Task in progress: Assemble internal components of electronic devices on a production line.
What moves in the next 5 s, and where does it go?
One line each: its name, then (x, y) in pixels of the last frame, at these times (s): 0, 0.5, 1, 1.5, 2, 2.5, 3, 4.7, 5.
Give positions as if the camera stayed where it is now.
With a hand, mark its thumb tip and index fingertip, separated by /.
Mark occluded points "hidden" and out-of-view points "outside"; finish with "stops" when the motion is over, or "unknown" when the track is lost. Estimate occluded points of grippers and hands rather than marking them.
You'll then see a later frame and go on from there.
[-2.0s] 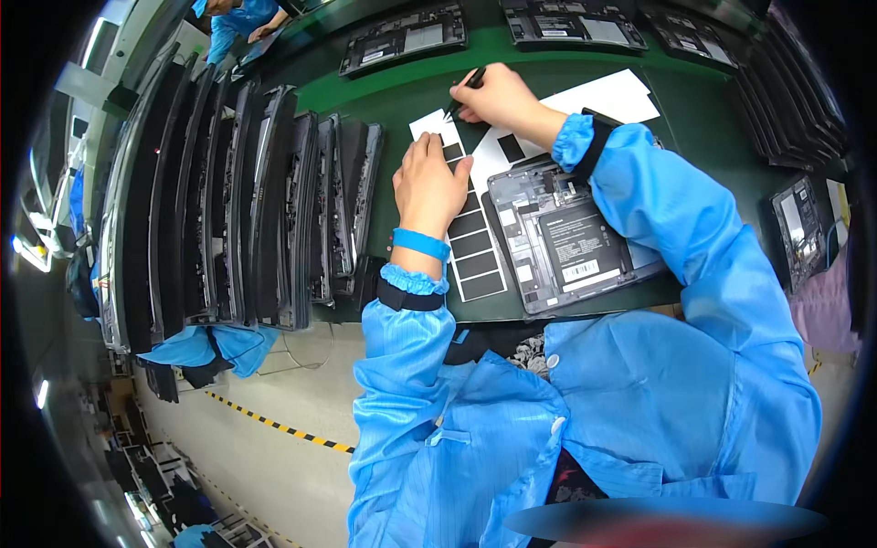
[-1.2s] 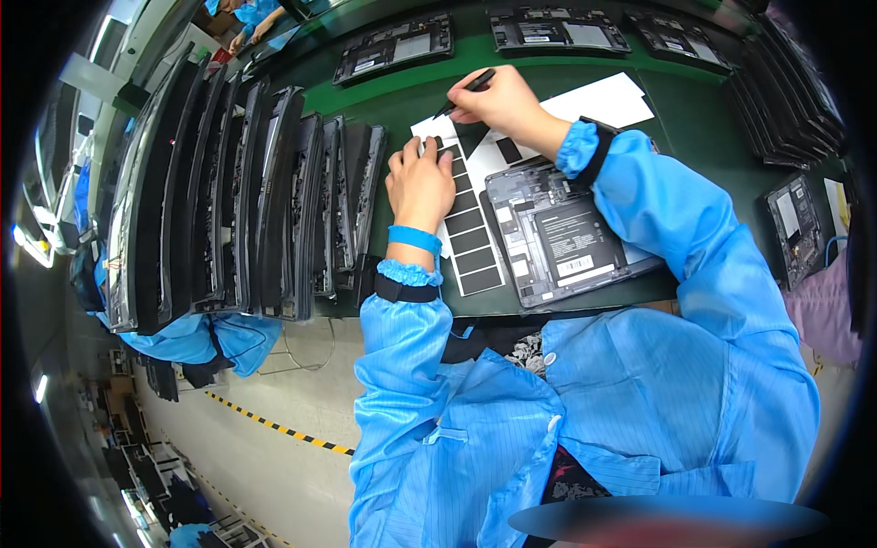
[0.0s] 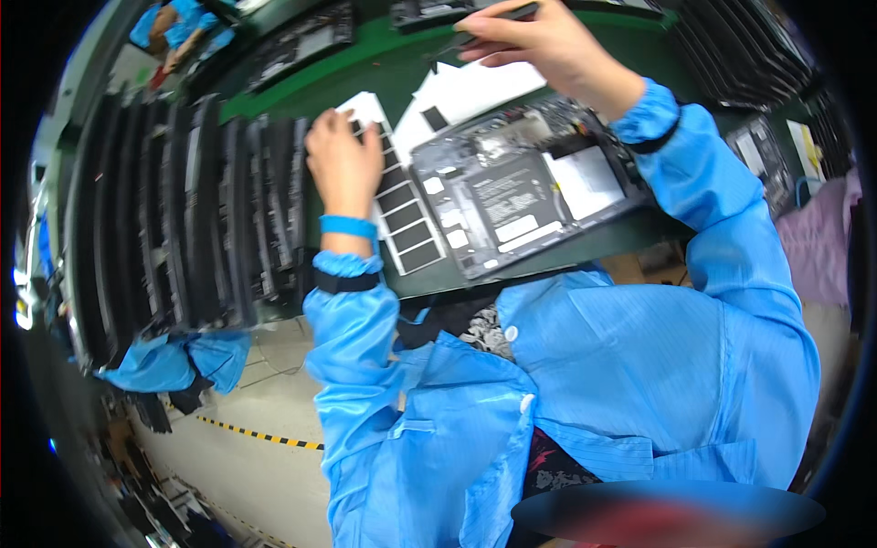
black tweezers: (486, 29) (617, 95) (612, 109) (611, 108) (623, 92) hidden hidden hidden hidden
open tablet chassis with battery: (528, 185) (528, 185) (528, 185) (528, 185) (528, 185) (535, 185) (520, 47) (542, 66) (537, 65)
open tablet chassis with battery: (302, 45) (302, 45) (302, 45) (302, 45) (302, 45) (302, 45) (302, 45) (123, 214) (35, 239)
white strip of black adhesive pads: (393, 189) (398, 161) stops
left hand: (370, 126)/(355, 115) (591, 185)/(593, 139) (591, 205)/(597, 178) (583, 204)/(598, 163) (588, 194)/(601, 145) (481, 249)/(447, 202) (334, 33)/(321, 28) (75, 418)/(67, 364) unknown
right hand: (476, 26)/(463, 27) (612, 87)/(598, 88) (609, 104)/(598, 104) (608, 103)/(597, 103) (614, 85)/(598, 85) (625, 146)/(615, 115) (622, 55)/(616, 37) (613, 58)/(612, 44) (604, 50)/(603, 35)

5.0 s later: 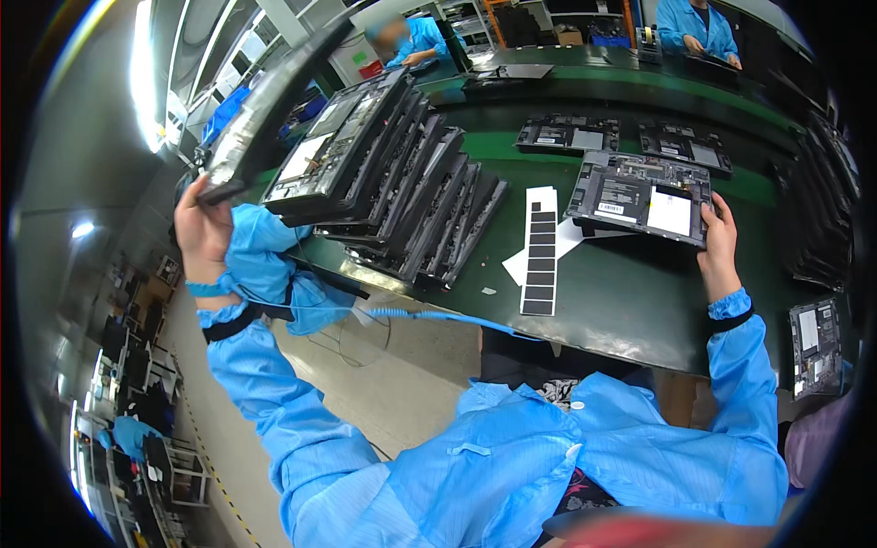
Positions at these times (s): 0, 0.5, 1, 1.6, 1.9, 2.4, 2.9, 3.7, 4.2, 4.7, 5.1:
black tweezers: hidden hidden hidden hidden hidden (715, 260) (620, 189) (606, 198) (622, 183) (675, 227) (677, 231)
open tablet chassis with battery: (640, 199) (509, 101) (454, 117) (454, 117) (454, 117) (454, 117) (454, 117) (454, 117) hidden hidden hidden
open tablet chassis with battery: (274, 110) (310, 132) (298, 152) (315, 121) stops
open tablet chassis with battery: (567, 134) (567, 134) (567, 134) (547, 126) (583, 112) (627, 281) (625, 300) stops
white strip of black adhesive pads: (540, 252) (540, 252) (540, 252) (540, 252) (540, 252) (528, 243) (527, 227) stops
white backing sheet, narrow: (563, 240) (563, 240) (563, 240) (563, 240) (563, 240) (563, 240) (584, 206) (579, 204) (578, 207) (559, 223) (559, 223)
left hand: (196, 179)/(205, 171) (232, 174)/(242, 168) (225, 225)/(205, 211) (442, 331)/(446, 334) (541, 299)/(544, 268) (529, 295)/(526, 269) (590, 224)/(582, 214) (584, 245)/(579, 223) (581, 239)/(580, 226) (628, 236)/(618, 244) (638, 238)/(625, 249)
right hand: (704, 203)/(708, 191) (560, 97)/(570, 88) (528, 111)/(537, 104) (587, 113)/(598, 107) (638, 80)/(647, 67) (703, 270)/(711, 251) (611, 179)/(612, 191) (595, 196)/(601, 207) (612, 179)/(612, 183) (668, 219)/(665, 223) (670, 224)/(665, 226)

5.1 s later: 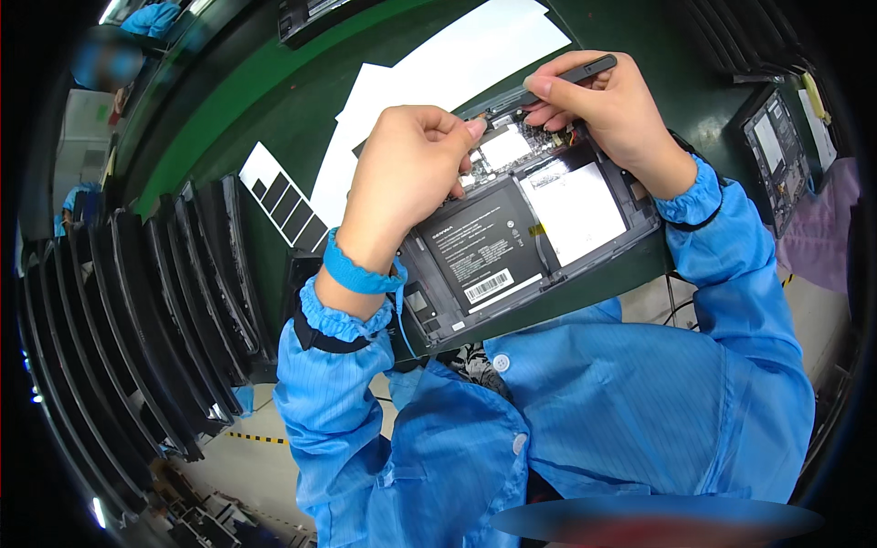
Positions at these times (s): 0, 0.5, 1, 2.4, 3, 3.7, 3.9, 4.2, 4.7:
black tweezers: (554, 85) (550, 94) (564, 61) (324, 120) (492, 129) (493, 112) (458, 119) (299, 155) (294, 155)
white strip of black adhesive pads: (290, 208) (290, 208) (290, 208) (367, 262) (320, 257) (320, 257) (320, 257) (349, 266) (367, 250)
left hand: (484, 124)/(470, 150) (484, 129)/(464, 156) (483, 127)/(445, 160) (333, 228)/(289, 207) (466, 290)/(456, 232) (501, 266)/(467, 196) (454, 246)/(424, 196) (303, 224)/(264, 197) (328, 216)/(274, 189)
right hand: (537, 81)/(525, 81) (530, 96)/(525, 94) (550, 51)/(538, 54) (302, 134)/(308, 132) (475, 130)/(466, 130) (480, 104)/(465, 103) (428, 111)/(423, 111) (286, 166)/(301, 158) (285, 165)/(295, 157)

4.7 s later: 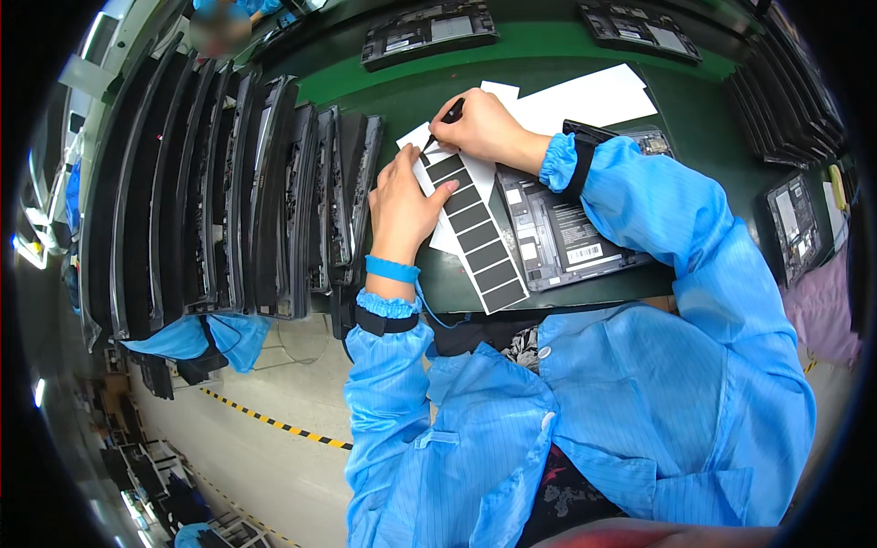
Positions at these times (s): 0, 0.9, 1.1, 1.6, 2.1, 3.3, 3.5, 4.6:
black tweezers: (443, 123) (669, 140) (667, 146) (667, 143) hidden hidden hidden hidden
open tablet chassis with battery: (582, 212) (582, 212) (582, 212) (582, 212) (582, 212) (475, 19) (528, 30) (457, 32)
open tablet chassis with battery: (429, 34) (429, 34) (429, 34) (429, 34) (429, 34) (429, 34) (429, 34) outside
white strip of black adhesive pads: (470, 222) (481, 177) stops
left hand: (447, 184)/(407, 146) (651, 240)/(657, 197) (650, 247)/(657, 209) (650, 243)/(654, 208) (620, 225)/(622, 174) (416, 19)/(407, 2) (468, 36)/(448, 20) outside
right hand: (435, 127)/(439, 127) (667, 133)/(657, 133) (666, 140)/(655, 138) (663, 137)/(653, 136) (699, 125)/(683, 116) (524, 3)/(534, 2) (567, 16)/(570, 8) outside

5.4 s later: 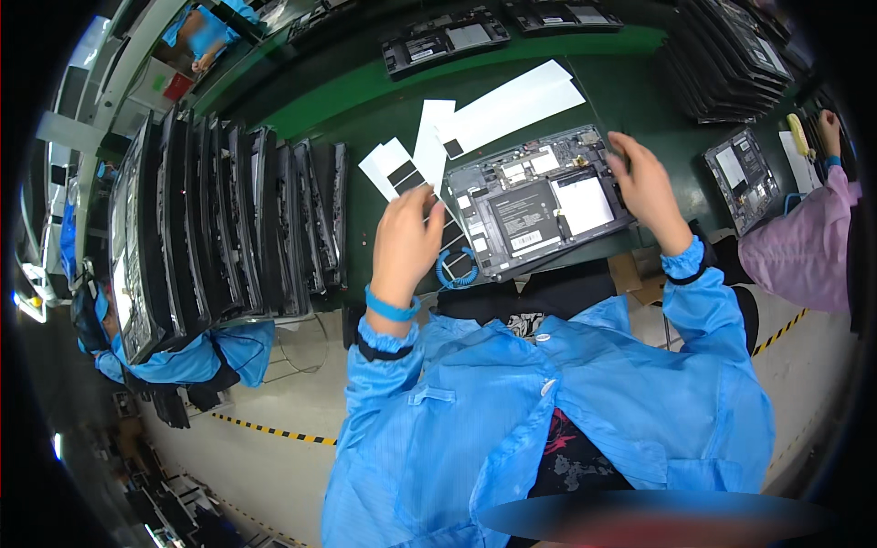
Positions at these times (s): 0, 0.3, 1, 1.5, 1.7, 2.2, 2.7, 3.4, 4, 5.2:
black tweezers: hidden (527, 101) (490, 129) (532, 103) (580, 131) (576, 141) (576, 143) (581, 142) (553, 138) (439, 155)
left hand: (444, 200)/(435, 192) (468, 169)/(454, 150) unknown
right hand: (605, 154)/(611, 134) (516, 92)/(513, 103) (478, 132)/(480, 131) (521, 104)/(517, 105) (567, 129)/(563, 131) (568, 139)/(563, 139) (563, 142)/(560, 142) (565, 141)/(562, 142) (539, 133)/(534, 137) (428, 158)/(431, 156)

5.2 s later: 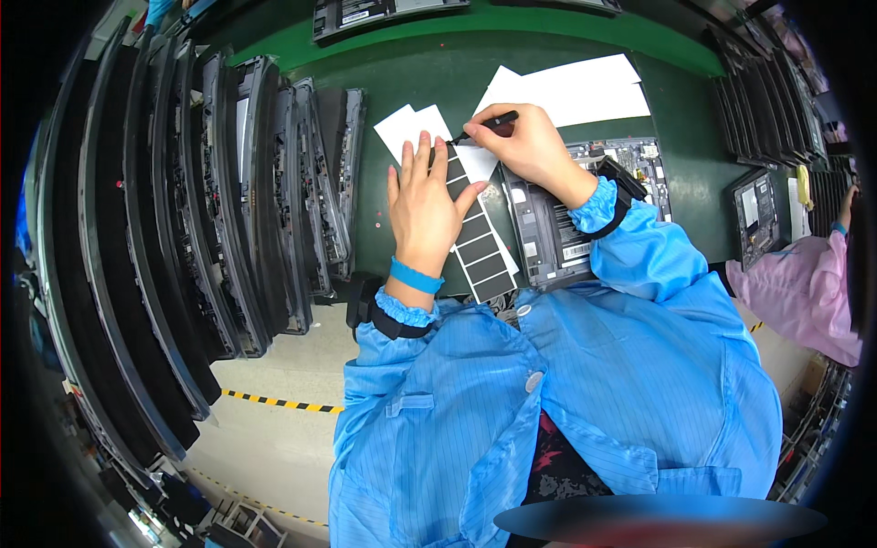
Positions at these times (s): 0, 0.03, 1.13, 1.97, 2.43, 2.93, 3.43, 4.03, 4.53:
black tweezers: (485, 126) (486, 127) (480, 126) (615, 149) (603, 155) (601, 159) (601, 155) (570, 138) (475, 128)
white strip of black adhesive pads: hidden hidden (461, 211) (455, 190) (455, 190) (455, 190) (455, 190) (455, 190) (463, 212)
right hand: (473, 128)/(472, 124) (472, 130)/(471, 125) (467, 130)/(468, 126) (615, 137)/(600, 135) (598, 147)/(587, 146) (598, 150)/(586, 149) (597, 149)/(587, 145) (566, 130)/(555, 128) (467, 128)/(471, 124)

